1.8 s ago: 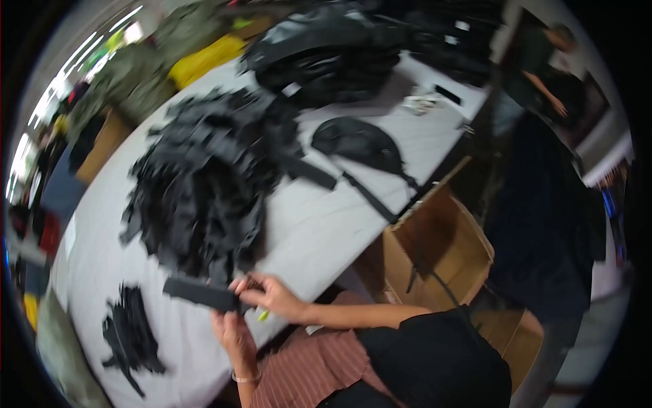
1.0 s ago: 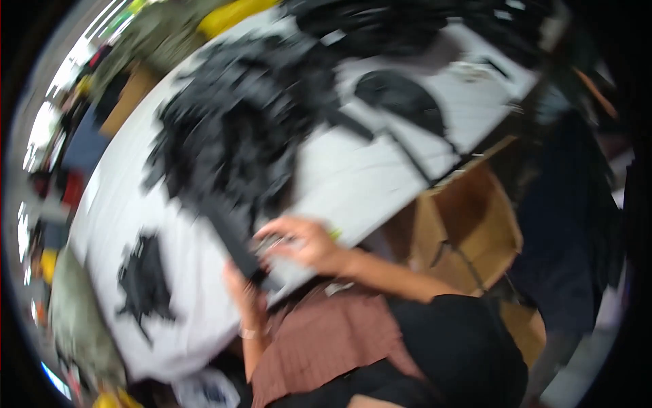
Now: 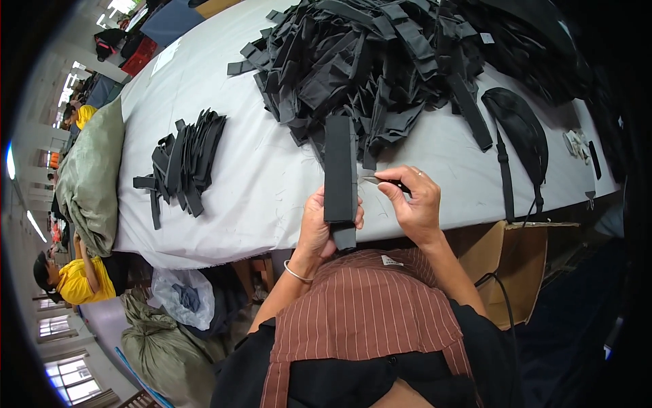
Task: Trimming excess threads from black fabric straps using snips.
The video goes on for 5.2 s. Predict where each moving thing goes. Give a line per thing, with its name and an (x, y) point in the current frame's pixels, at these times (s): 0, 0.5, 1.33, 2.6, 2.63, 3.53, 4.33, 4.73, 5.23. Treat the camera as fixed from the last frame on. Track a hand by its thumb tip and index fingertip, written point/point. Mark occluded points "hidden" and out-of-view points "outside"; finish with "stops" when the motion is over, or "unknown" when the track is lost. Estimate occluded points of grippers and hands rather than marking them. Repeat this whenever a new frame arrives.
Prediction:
black fabric strap: (340, 178) (332, 177) (348, 209) (334, 197) (334, 197) (338, 193) (340, 197) (341, 198) (334, 223)
thread snips with yellow ribbon: (387, 183) (367, 206) (384, 185) (360, 197) (360, 197) (355, 197) (354, 202) (354, 205) (351, 208)
left hand: (346, 197)/(348, 188) (341, 191)/(341, 181) (354, 214)/(357, 202) (329, 202)/(326, 198) (330, 202)/(326, 199) (337, 212)/(328, 209) (338, 218)/(329, 214) (338, 219)/(330, 213) (333, 229)/(328, 222)
right hand: (379, 186)/(381, 177) (361, 212)/(364, 203) (361, 188)/(362, 184) (357, 201)/(361, 194) (358, 201)/(362, 194) (353, 202)/(357, 193) (354, 206)/(359, 199) (353, 208)/(358, 201) (345, 214)/(342, 198)

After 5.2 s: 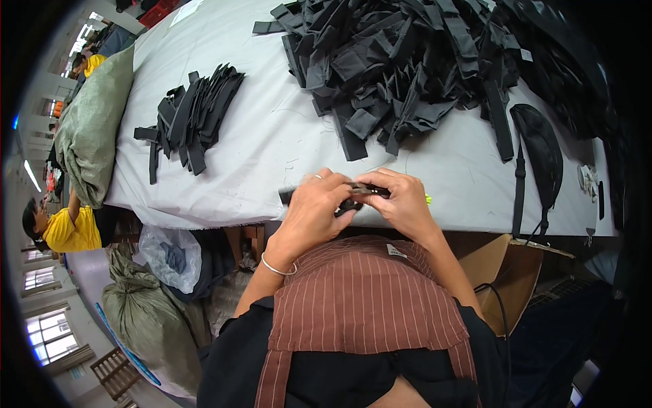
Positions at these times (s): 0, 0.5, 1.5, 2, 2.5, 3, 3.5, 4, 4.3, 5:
black fabric strap: (348, 203) (346, 163) (356, 163) (354, 163) (352, 163) (350, 164) (348, 163) (349, 164) (349, 166) (353, 168)
thread snips with yellow ribbon: (369, 190) (378, 173) (368, 194) (366, 194) (368, 193) (367, 192) (365, 193) (364, 195) (367, 198) (368, 199)
left hand: (346, 209)/(342, 201) (325, 194)/(320, 194) (338, 199)/(331, 198) (337, 199)/(329, 199) (336, 197)/(327, 198) (336, 198)/(328, 198) (335, 197)/(327, 196) (336, 199)/(330, 200) (335, 201)/(330, 202) (340, 207)/(334, 207)
right hand: (361, 196)/(361, 178) (367, 179)/(370, 165) (363, 194)/(367, 188) (363, 198)/(366, 190) (366, 195)/(369, 187) (364, 196)/(369, 188) (364, 196)/(367, 189) (362, 197)/(366, 191) (364, 200)/(368, 193) (363, 200)/(369, 198)

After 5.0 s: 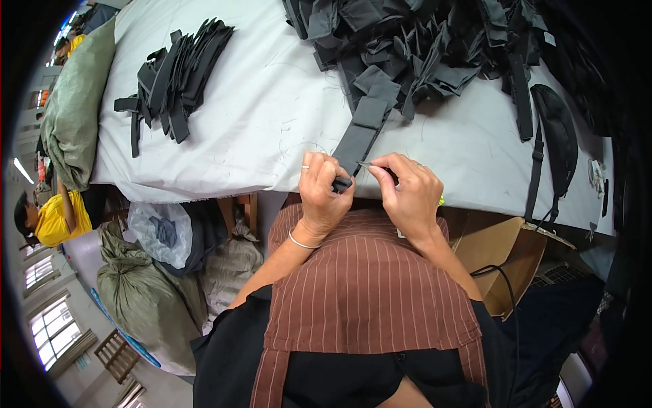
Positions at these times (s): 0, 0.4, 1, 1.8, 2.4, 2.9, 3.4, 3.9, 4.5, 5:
black fabric strap: (362, 132) (368, 131) (326, 137) (336, 134) (348, 128) (339, 140) (333, 125) (340, 126) (334, 134) (330, 131)
thread snips with yellow ribbon: (379, 169) (365, 165) (373, 173) (355, 156) (371, 140) (359, 144) (370, 136) (378, 136) (414, 155) (402, 165)
left hand: (344, 176)/(339, 177) (348, 177)/(344, 180) (321, 160)/(327, 155) (315, 157)/(325, 138) (337, 145)/(335, 126) (346, 152)/(341, 134) (343, 150)/(342, 138) (350, 150)/(349, 135) (344, 135)/(339, 120) (347, 136)/(341, 122)
right hand: (373, 170)/(380, 168) (355, 162)/(364, 157) (354, 193)/(358, 157) (342, 161)/(347, 153) (360, 143)/(365, 133) (346, 157)/(347, 142) (354, 150)/(349, 143) (363, 147)/(358, 144) (396, 163)/(403, 133) (398, 172)/(401, 156)

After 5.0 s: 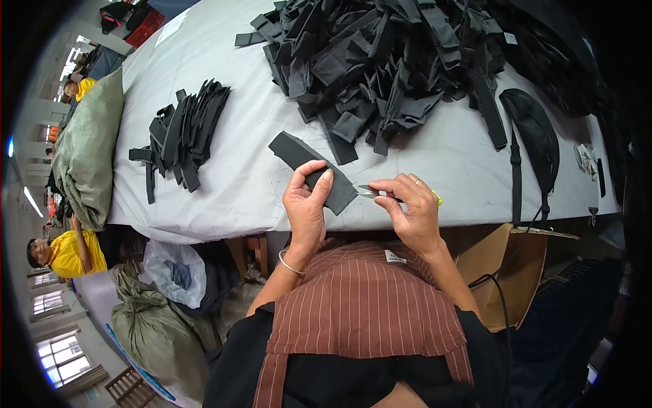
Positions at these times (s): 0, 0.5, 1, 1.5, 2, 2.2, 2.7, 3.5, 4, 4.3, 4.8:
black fabric strap: (314, 172) (319, 173) (332, 169) (317, 154) (336, 142) (334, 143) (331, 147) (327, 155) (331, 159) (331, 161) (361, 190)
thread snips with yellow ribbon: (377, 193) (376, 197) (375, 203) (375, 191) (379, 184) (377, 184) (372, 186) (390, 192) (391, 187) (390, 178) (396, 154)
left hand: (327, 175)/(322, 163) (333, 176)/(327, 163) (340, 180)/(337, 163) (318, 158)/(321, 141) (327, 167)/(349, 146) (331, 163)/(345, 145) (339, 157)/(339, 142) (344, 155)/(337, 141) (347, 159)/(341, 146) (344, 160)/(338, 146) (346, 170)/(358, 142)
right hand: (375, 199)/(375, 185) (375, 201)/(373, 190) (377, 210)/(373, 200) (368, 201)/(374, 190) (371, 193)/(378, 184) (367, 194)/(375, 185) (363, 197)/(371, 186) (386, 198)/(390, 188) (382, 193)/(389, 182) (373, 192)/(376, 171) (378, 157)/(376, 157)

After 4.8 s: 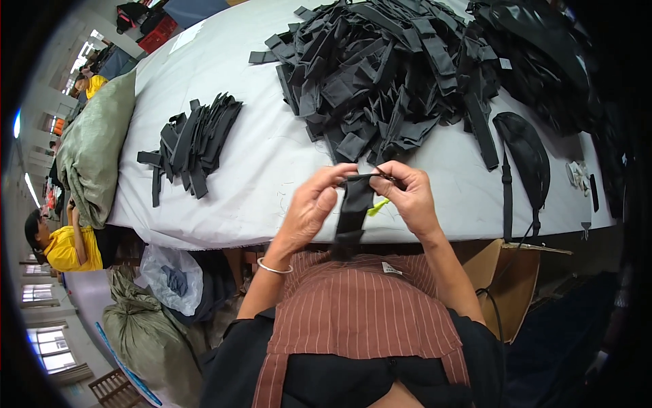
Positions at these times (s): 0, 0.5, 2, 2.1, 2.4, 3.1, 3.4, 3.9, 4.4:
black fabric strap: (354, 209) (342, 219) (347, 222) (347, 222) (347, 222) (347, 224) (341, 222) (344, 205) (352, 202)
thread snips with yellow ribbon: (387, 176) (386, 171) (365, 181) (365, 181) (366, 181) (365, 183) (372, 179) (376, 154) (394, 173)
left hand: (339, 190)/(352, 165) (333, 180)/(351, 174) (341, 188)/(359, 185) (342, 189)/(359, 186) (342, 189)/(360, 185) (343, 192)/(360, 188) (324, 183)/(348, 175) (325, 181)/(354, 188) (341, 228)/(348, 187)
right hand: (370, 179)/(368, 179) (377, 178)/(379, 164) (370, 184)/(370, 177) (369, 185)/(369, 177) (370, 185)/(371, 178) (368, 187)/(369, 179) (360, 191)/(359, 178) (359, 156)/(363, 162) (376, 178)/(372, 175)

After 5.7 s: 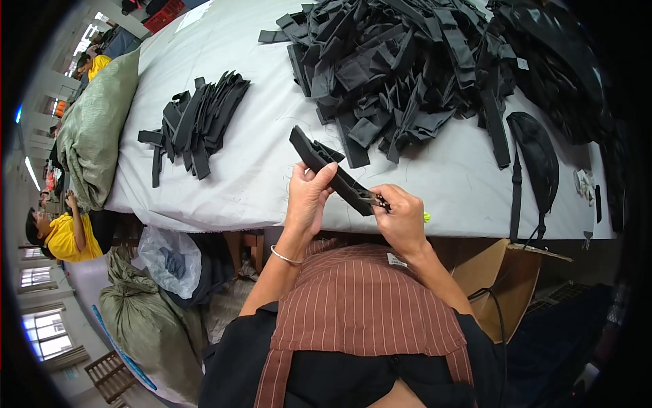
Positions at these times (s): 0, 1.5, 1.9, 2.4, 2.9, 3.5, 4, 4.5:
black fabric strap: (332, 171) (324, 176) (326, 177) (328, 179) (331, 181) (334, 179) (348, 197) (348, 198)
thread snips with yellow ribbon: (379, 201) (383, 190) (379, 192) (370, 188) (381, 187) (394, 187) (383, 174) (380, 178)
left hand: (330, 164)/(324, 157) (342, 191)/(314, 156) (342, 194)/(317, 158) (346, 201)/(321, 164) (349, 200)/(326, 164) (334, 176)/(323, 150) (344, 182)/(341, 161) (344, 183)/(339, 160)
right hand: (376, 201)/(372, 193) (376, 193)/(380, 185) (375, 195)/(379, 190) (363, 191)/(363, 182) (361, 186)/(364, 185) (387, 192)/(386, 183) (381, 178)/(381, 169) (379, 183)/(379, 173)

